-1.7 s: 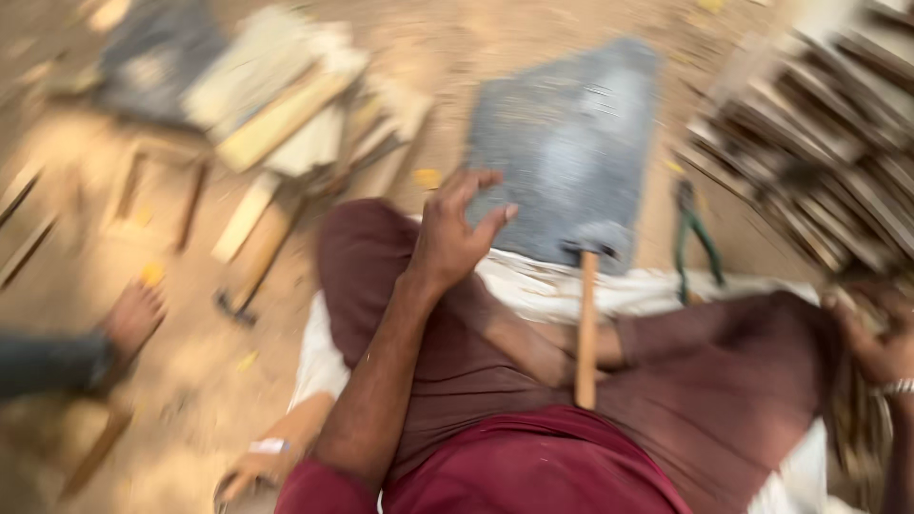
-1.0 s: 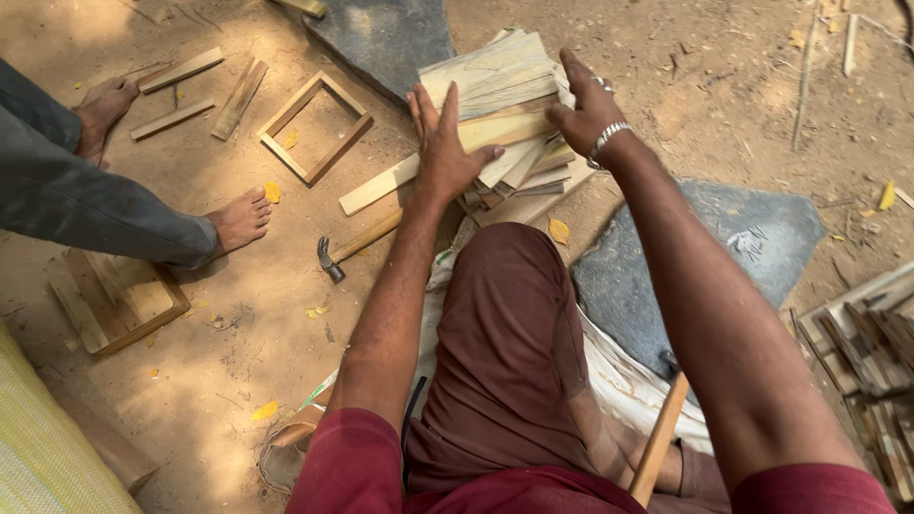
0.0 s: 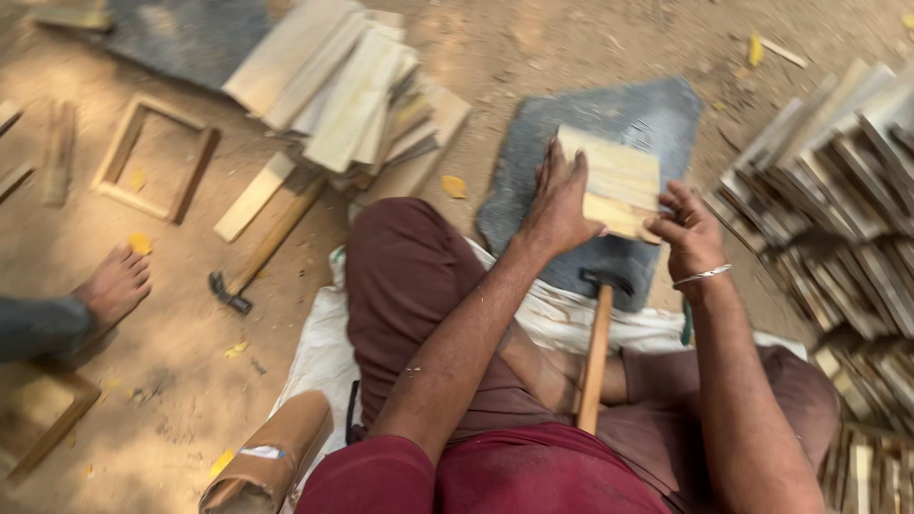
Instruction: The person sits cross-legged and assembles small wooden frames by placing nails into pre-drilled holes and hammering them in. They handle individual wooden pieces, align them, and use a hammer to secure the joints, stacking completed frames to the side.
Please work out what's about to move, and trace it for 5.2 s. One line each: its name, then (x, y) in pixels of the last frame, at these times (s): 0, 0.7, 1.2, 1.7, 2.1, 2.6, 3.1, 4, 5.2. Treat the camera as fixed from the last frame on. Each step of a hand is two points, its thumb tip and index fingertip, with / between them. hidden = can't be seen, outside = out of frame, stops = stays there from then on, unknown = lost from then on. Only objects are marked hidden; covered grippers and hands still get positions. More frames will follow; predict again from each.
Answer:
claw hammer with wooden handle: (597, 343) (597, 343) (597, 343) (597, 343) (597, 343) (601, 354) (681, 329) (669, 315) (649, 277)
narrow yellowish wooden slat: (617, 217) (604, 237) (608, 238) (614, 241) (608, 245) (608, 245) (615, 238) stops
wide pale wooden plank: (611, 161) (608, 180) stops
left hand: (602, 230)/(575, 149) (572, 238)/(557, 183) (564, 238)/(555, 219) (588, 237)/(572, 202) (618, 144)/(611, 143) (618, 133)/(624, 127) (609, 220)/(611, 220) (610, 230)/(609, 232) (605, 229)/(609, 229)
right hand: (649, 223)/(668, 181) (629, 258)/(666, 224) (636, 255)/(657, 232) (639, 259)/(658, 237) (648, 275)/(686, 248) (592, 364)/(626, 311) (661, 339)/(672, 313) (650, 314)/(694, 277) (642, 318)/(670, 272)

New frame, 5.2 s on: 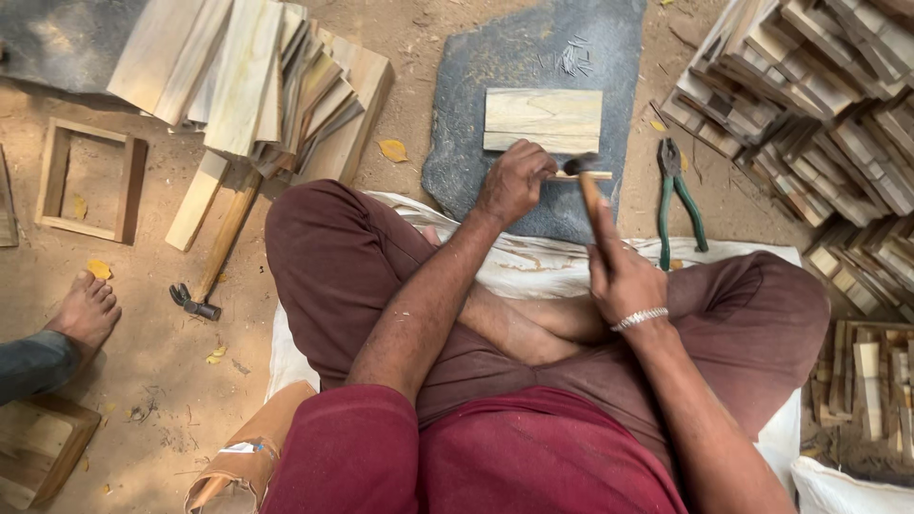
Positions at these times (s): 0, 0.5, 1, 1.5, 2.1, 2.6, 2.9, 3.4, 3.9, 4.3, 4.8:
claw hammer with wooden handle: (594, 211) (678, 227) (583, 207) (615, 204) (584, 196) (611, 165) (602, 179) (604, 176) (613, 174) (693, 104) (618, 153)
narrow yellowish wooden slat: (560, 176) (562, 179) (554, 180) (554, 180) (552, 204) (548, 182) (541, 202) (543, 202) (550, 205) (559, 202) (558, 204)
thin greyish wooden slat: (550, 143) (550, 143) (550, 143) (550, 143) (550, 143) (550, 143) (542, 170) (546, 170) (552, 173) stops
left hand: (548, 169)/(551, 169) (552, 187)/(553, 164) (544, 181)/(544, 165) (543, 186)/(541, 168) (536, 216)/(534, 193) (513, 174)/(494, 141) (514, 191)/(498, 165) (516, 190)/(497, 149) (523, 193)/(507, 153) (538, 216)/(539, 194) (537, 215)/(539, 194)
right hand: (595, 255)/(611, 202) (639, 255)/(684, 219) (591, 260)/(602, 204) (604, 239)/(626, 195) (580, 237)/(597, 184) (587, 188)/(603, 178) (580, 204)/(605, 192) (581, 205)/(604, 192) (592, 201)/(616, 188) (655, 120)/(663, 122) (637, 181)/(638, 164)

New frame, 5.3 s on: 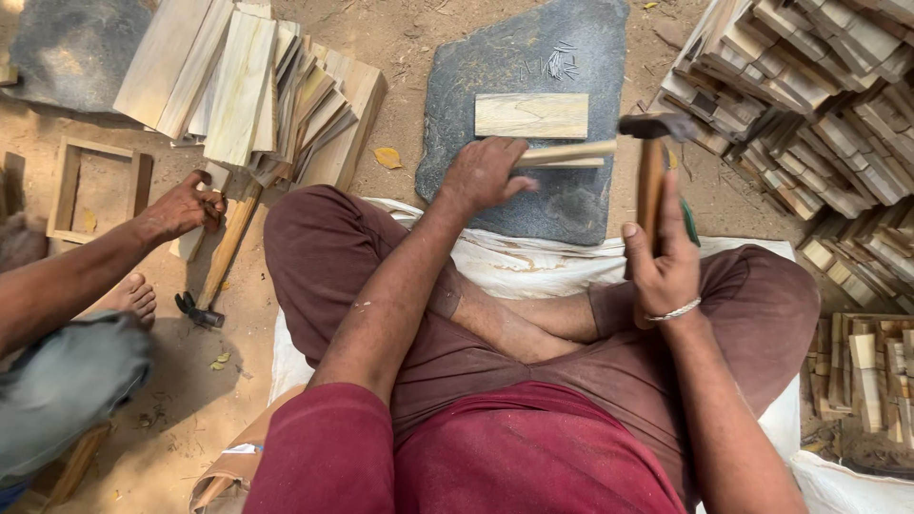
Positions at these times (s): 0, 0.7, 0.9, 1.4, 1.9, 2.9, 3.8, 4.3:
claw hammer with wooden handle: (650, 186) (587, 170) (684, 192) (673, 186) (643, 184) (593, 204) stops
narrow yellowish wooden slat: (561, 150) (550, 148) (555, 149) (558, 148) (562, 171) (549, 168) stops
thin greyish wooden slat: (560, 163) (551, 158) (558, 160) (562, 159) (564, 182) (551, 177) hidden hidden
left hand: (528, 174)/(522, 155) (507, 152)/(521, 140) (507, 162)/(521, 149) (514, 159)/(523, 148) (518, 186)/(530, 163) (536, 163)/(527, 140) (533, 63)/(530, 59) (529, 60)/(533, 48)
right hand: (631, 227)/(680, 183) (595, 210)/(605, 152) (621, 219)/(671, 174) (619, 228)/(631, 179) (619, 218)/(657, 168) (588, 245)/(611, 193) stops

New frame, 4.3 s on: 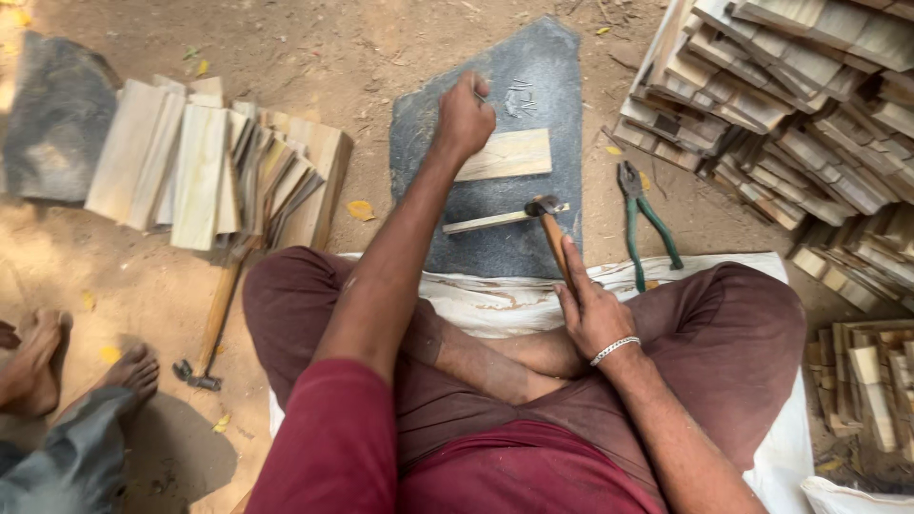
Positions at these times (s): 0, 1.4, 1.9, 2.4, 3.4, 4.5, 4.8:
claw hammer with wooden handle: (556, 246) (569, 246) (554, 238) (689, 282) (541, 209) (557, 194) (555, 195)
narrow yellowish wooden slat: (503, 218) (512, 210) (512, 215) (514, 208) (513, 239) (505, 248) (505, 247)
wide pale wooden plank: (506, 154) (506, 154) (506, 154) (506, 154) (506, 154) (504, 180) (503, 179)
left hand: (482, 106)/(485, 94) (503, 207)/(504, 208) (500, 207)/(502, 206) (506, 217)/(501, 190) (503, 240)/(490, 201) (469, 219)/(458, 193) (469, 218)/(455, 198)
right hand: (557, 290)/(573, 237) (559, 281)/(578, 233) (564, 279)/(575, 229) (614, 302)/(679, 284) (540, 245)/(553, 194) (537, 228)/(559, 209) (538, 230)/(558, 203)

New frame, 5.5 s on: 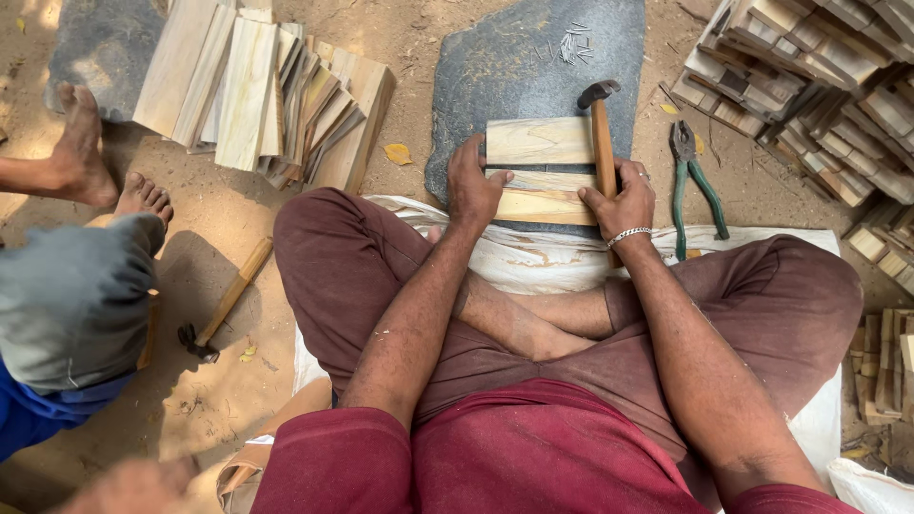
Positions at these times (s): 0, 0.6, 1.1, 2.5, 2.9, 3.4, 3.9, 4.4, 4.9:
claw hammer with wooden handle: (604, 154) (602, 147) (604, 145) (605, 87) (630, 200) (672, 105) (596, 115) (628, 106) (749, 93)
narrow yellowish wooden slat: (544, 207) (547, 206) (545, 204) (556, 204) (564, 216) (562, 113) (553, 87) (556, 86) (570, 80)
thin greyish wooden slat: (546, 181) (545, 180) (544, 178) (554, 181) (562, 189) (556, 145) (549, 99) (554, 98) (566, 93)
wide pale wooden plank: (541, 141) (539, 138) (538, 137) (537, 140) (549, 148) (558, 122) (549, 108) (554, 107) (564, 105)
left hand: (510, 176)/(484, 136) (510, 174)/(487, 148) (509, 172)/(484, 146) (536, 221)/(533, 168) (519, 221)/(533, 161) (507, 127)/(516, 122) (499, 111)/(509, 87) (505, 102)/(512, 97) (506, 111)/(512, 102)
right hand: (581, 190)/(606, 165) (579, 187)/(601, 161) (579, 186)/(602, 161) (635, 108)/(641, 101) (607, 208)/(608, 208) (629, 129)/(639, 119) (609, 167)/(608, 97) (620, 161)/(627, 94) (662, 145)/(758, 97)

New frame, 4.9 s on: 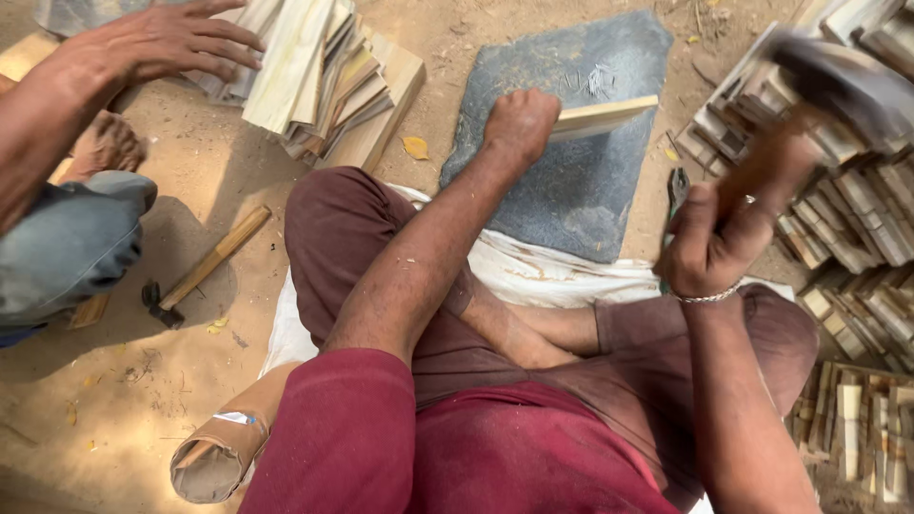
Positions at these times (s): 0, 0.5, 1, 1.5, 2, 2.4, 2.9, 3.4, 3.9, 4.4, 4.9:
claw hammer with wooden handle: (771, 150) (642, 263) (666, 196) (613, 187) (580, 305) stops
narrow yellowish wooden slat: (597, 110) (598, 110) (582, 141) (564, 153) (666, 196) outside outside hidden hidden hidden hidden
thin greyish wooden slat: (593, 121) (603, 125) (585, 155) (571, 166) (630, 220) outside outside hidden hidden hidden hidden
wide pale wooden plank: (587, 133) (606, 139) (581, 171) (574, 176) (593, 246) outside outside hidden hidden hidden hidden
bunch of pale wooden planks: hidden hidden (276, 43) (276, 43) (276, 43) (276, 43) (276, 43) (276, 43) (273, 55) (245, 61) (312, 46)
left hand: (529, 127)/(535, 120) (563, 128)/(569, 116) (556, 153)/(559, 131) (553, 159)/(555, 138) (566, 178)/(568, 172) (581, 211)/(585, 197) (564, 209)/(566, 194) (310, 117)/(237, 80) (314, 118)/(225, 81) (297, 113)/(202, 96) (342, 111)/(245, 53)
right hand: (685, 183)/(783, 154) (625, 272)/(671, 222) (640, 232)/(698, 173) (606, 229)/(641, 168) (656, 274)/(667, 247) outside (819, 373)/(834, 368) (512, 227)/(515, 194) (298, 21)/outside (250, 21)/outside (358, 21)/outside

